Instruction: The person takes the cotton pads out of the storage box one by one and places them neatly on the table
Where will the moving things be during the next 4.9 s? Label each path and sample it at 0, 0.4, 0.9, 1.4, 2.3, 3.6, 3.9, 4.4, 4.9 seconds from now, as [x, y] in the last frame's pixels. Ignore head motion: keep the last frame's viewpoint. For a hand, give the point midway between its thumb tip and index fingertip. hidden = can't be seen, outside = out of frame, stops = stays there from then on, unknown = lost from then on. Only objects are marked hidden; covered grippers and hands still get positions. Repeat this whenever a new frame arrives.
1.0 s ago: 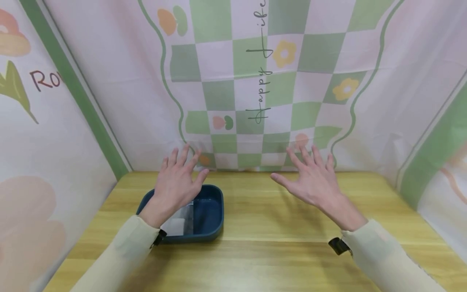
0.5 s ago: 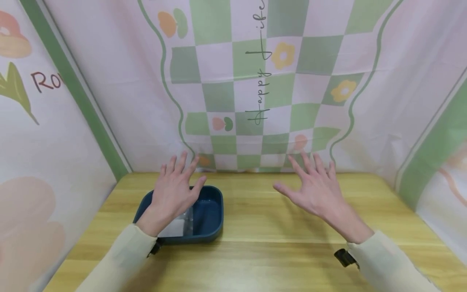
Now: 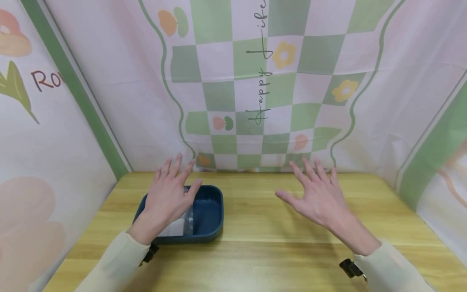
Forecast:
dark blue storage box: [191, 217] [191, 217] [191, 217] [191, 217] [180, 215] [190, 214] [200, 213] stops
right hand: [295, 176] [297, 185] [301, 198] [304, 212] [308, 236] [312, 248] [305, 237] [279, 219] [243, 204]

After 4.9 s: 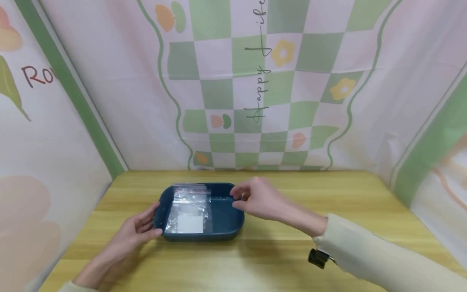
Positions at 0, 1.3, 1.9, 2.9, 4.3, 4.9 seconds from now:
clear bag with cotton pad: [190, 211] [190, 211] [188, 210] [187, 211] [222, 189] [260, 189]
right hand: [242, 203] [217, 210] [208, 208] [202, 207] [237, 177] [276, 180]

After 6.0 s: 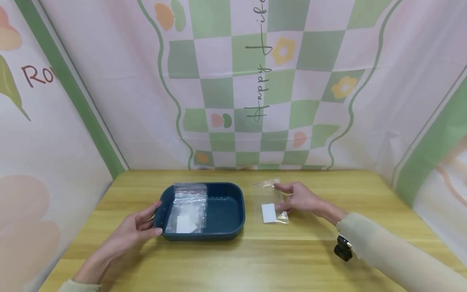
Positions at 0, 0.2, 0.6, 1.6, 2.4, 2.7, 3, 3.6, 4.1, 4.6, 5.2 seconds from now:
right hand: [285, 196] [284, 196] [285, 196] [286, 195] [286, 200] [287, 202] [287, 197] [269, 195] [237, 202] [217, 208] [211, 213]

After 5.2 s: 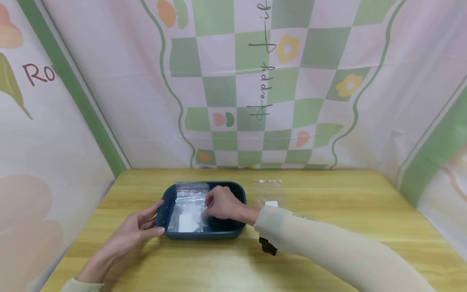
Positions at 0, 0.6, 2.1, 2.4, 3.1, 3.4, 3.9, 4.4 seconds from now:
clear bag with cotton pad: [189, 209] [189, 210] [189, 210] [191, 209] [193, 202] [197, 198] [209, 186] [234, 179]
right hand: [213, 212] [209, 209] [205, 207] [203, 204] [207, 197] [210, 191] [222, 177] [250, 172]

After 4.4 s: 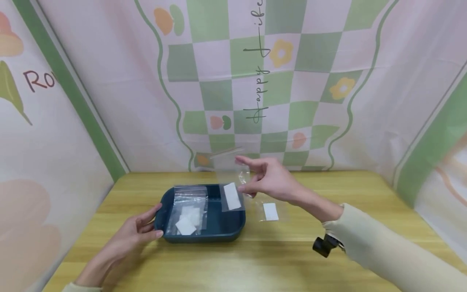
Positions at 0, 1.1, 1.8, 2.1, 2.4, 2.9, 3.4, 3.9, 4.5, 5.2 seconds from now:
clear bag with cotton pad: [231, 181] [289, 193] [295, 196] [297, 197] stops
right hand: [246, 173] [303, 184] [308, 190] [310, 192] [311, 194] [311, 196] [312, 196] stops

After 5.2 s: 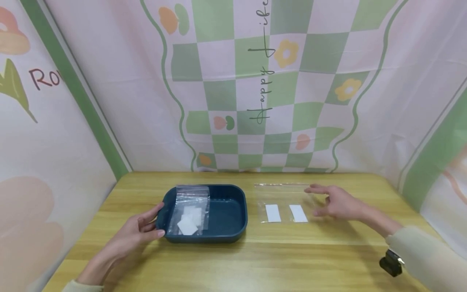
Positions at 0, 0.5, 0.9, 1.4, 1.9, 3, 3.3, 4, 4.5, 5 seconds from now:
right hand: [318, 201] [317, 218] [309, 231] [281, 228] [242, 211] [212, 213] [212, 213] [210, 213] [197, 210] [206, 210]

